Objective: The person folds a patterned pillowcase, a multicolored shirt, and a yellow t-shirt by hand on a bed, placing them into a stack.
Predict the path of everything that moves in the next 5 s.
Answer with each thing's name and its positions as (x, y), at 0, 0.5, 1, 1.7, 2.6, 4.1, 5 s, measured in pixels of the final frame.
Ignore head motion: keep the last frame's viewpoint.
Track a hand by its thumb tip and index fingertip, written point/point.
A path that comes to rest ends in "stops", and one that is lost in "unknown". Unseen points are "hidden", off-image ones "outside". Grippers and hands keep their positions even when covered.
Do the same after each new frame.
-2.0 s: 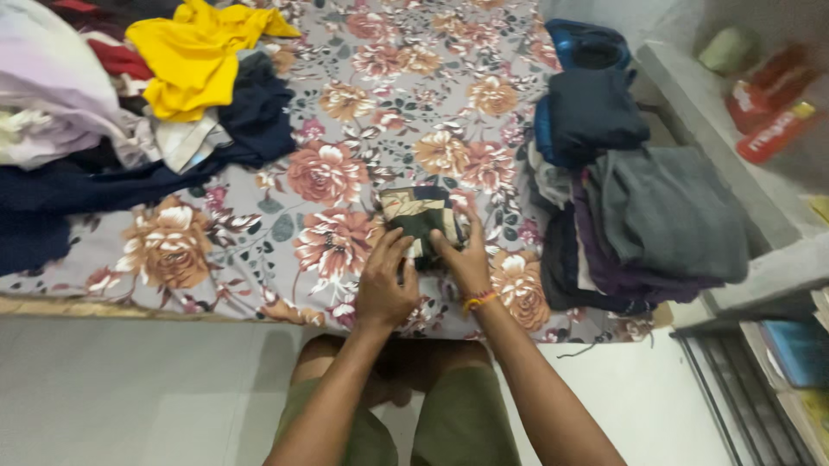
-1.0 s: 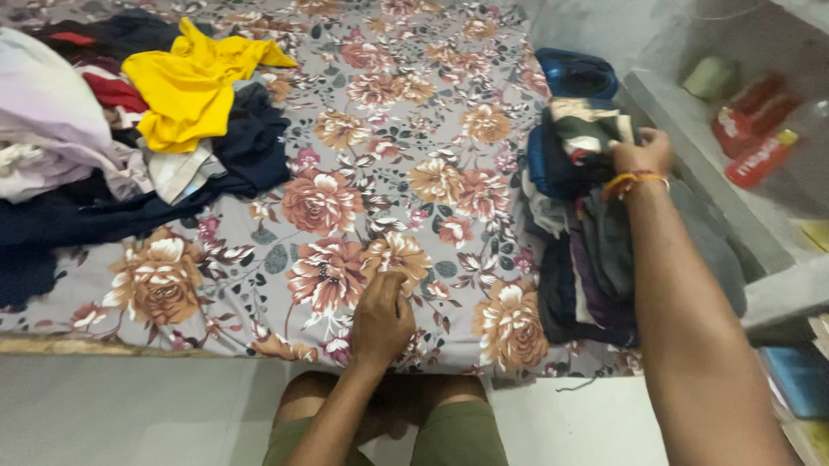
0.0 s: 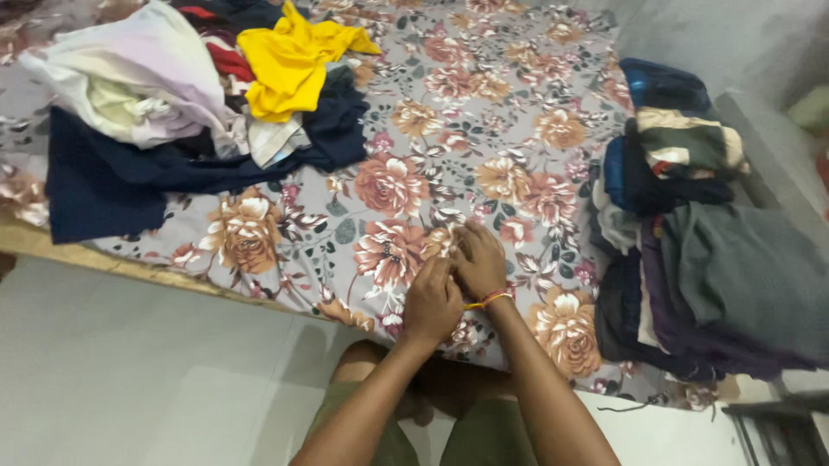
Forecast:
geometric patterned pillowcase: (276, 138) (276, 138) (292, 130) (328, 152) (429, 227) (440, 235) (414, 242)
left hand: (449, 280)/(452, 265) (327, 196)/(333, 179) (279, 146)/(274, 144) (342, 199)/(354, 196) (362, 226)/(339, 199) (355, 237)/(358, 232) (356, 235)/(343, 199)
right hand: (454, 249)/(458, 229) (459, 247)/(459, 231) (459, 248)/(460, 231) (461, 247)/(462, 232) (498, 233)/(502, 225) (511, 230)/(506, 231) (464, 194)/(461, 201)

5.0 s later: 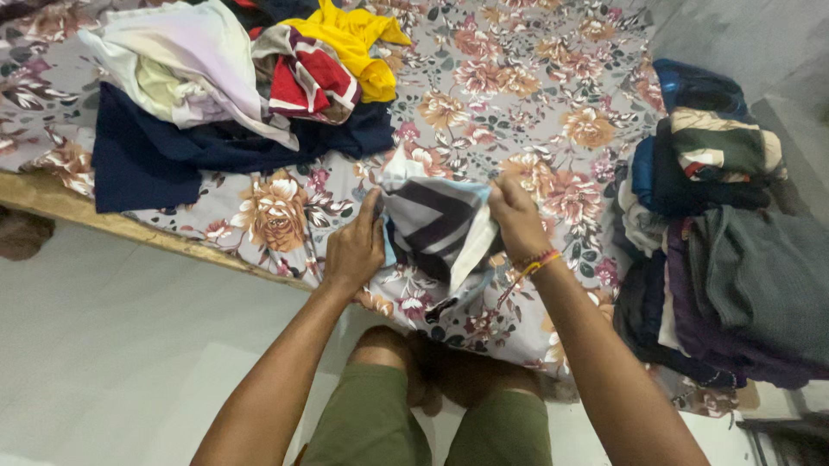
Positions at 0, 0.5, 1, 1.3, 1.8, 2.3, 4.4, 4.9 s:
geometric patterned pillowcase: (437, 230) (472, 195) (465, 260) (465, 259) (454, 251) (466, 266) (590, 79) (649, 61)
left hand: (380, 223)/(369, 187) (364, 219)/(365, 192) (395, 223)/(380, 201) (407, 239)/(396, 212) (378, 241)/(399, 214) (378, 252)/(396, 218) unknown
right hand: (488, 187)/(484, 194) (535, 144)/(539, 120) (499, 244)/(496, 227) (501, 248)/(516, 235) (494, 249)/(500, 241) (513, 314)/(518, 280) outside outside

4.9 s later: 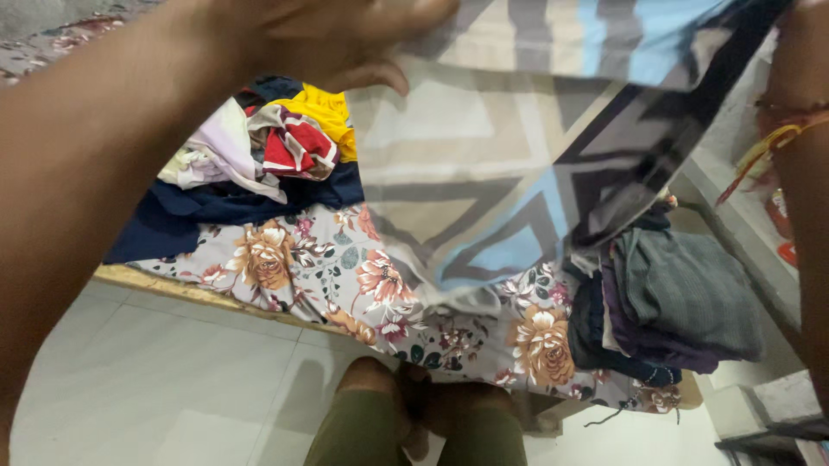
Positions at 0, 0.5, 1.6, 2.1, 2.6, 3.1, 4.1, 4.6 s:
geometric patterned pillowcase: (531, 142) (521, 144) (453, 172) (472, 152) (513, 186) (473, 225) (440, 282) (448, 309)
right hand: (747, 18)/outside (743, 39)/outside (717, 72)/(712, 75) (783, 49)/(798, 27) (773, 37)/(761, 7) (588, 117)/(581, 108) (565, 243)/(557, 244) (589, 371)/(580, 367)

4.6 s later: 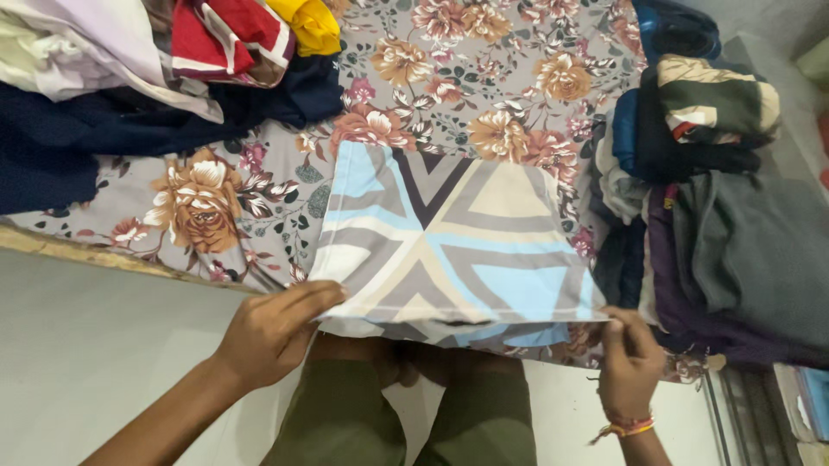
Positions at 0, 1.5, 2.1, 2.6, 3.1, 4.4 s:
geometric patterned pillowcase: (451, 243) (435, 249) (445, 179) (449, 216) (441, 234) (438, 234)
left hand: (310, 317)/(338, 293) (365, 159)/(360, 134) (366, 50)/(351, 35) (337, 159)/(337, 141) (326, 280)/(342, 254) (364, 207)/(338, 171)
right hand: (611, 320)/(600, 313) (525, 188)/(524, 164) (580, 101)/(590, 91) (597, 216)/(594, 184) (563, 286)/(549, 257) (548, 226)/(557, 211)

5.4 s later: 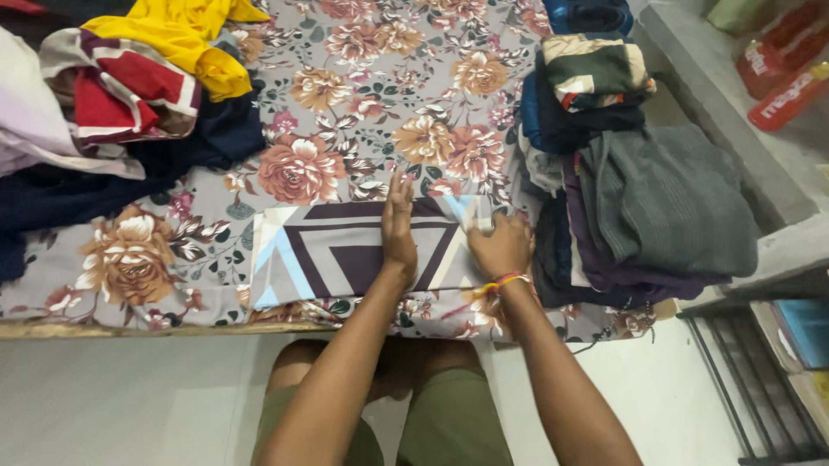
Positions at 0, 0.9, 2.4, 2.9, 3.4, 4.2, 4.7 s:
geometric patterned pillowcase: (376, 249) (340, 253) (333, 252) (338, 250) (329, 248) (335, 249) (336, 246)
left hand: (392, 195)/(394, 171) (367, 199)/(363, 175) (381, 203)/(379, 196) (368, 206)/(354, 191) (270, 229)/(244, 222) (287, 232)/(258, 215) (287, 219)/(247, 190)
right hand: (473, 227)/(494, 221) (401, 266)/(402, 230) (405, 309)/(397, 273) stops

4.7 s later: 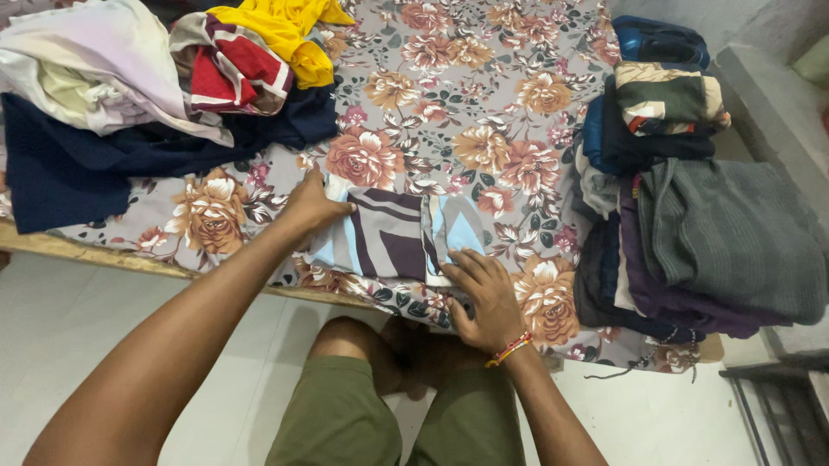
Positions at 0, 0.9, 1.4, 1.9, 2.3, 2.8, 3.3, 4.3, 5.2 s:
geometric patterned pillowcase: (395, 236) (422, 239) (455, 233) (450, 229) (454, 238) (449, 251) (457, 249) (457, 250) (689, 145)
left hand: (354, 206)/(324, 175) (386, 243)/(363, 217) (459, 237)/(435, 199) (476, 244)/(467, 216) (451, 235)/(464, 216) (458, 219)/(469, 213) (467, 232)/(477, 217) (487, 242)/(473, 199) (444, 198)/(448, 199)
right hand: (451, 302)/(445, 265) (451, 304)/(445, 267) (453, 305)/(457, 276) (487, 281)/(493, 254) (461, 285)/(485, 251) (460, 287)/(481, 257) (467, 279)/(485, 263) (474, 266)/(490, 261) (732, 176)/(725, 159)

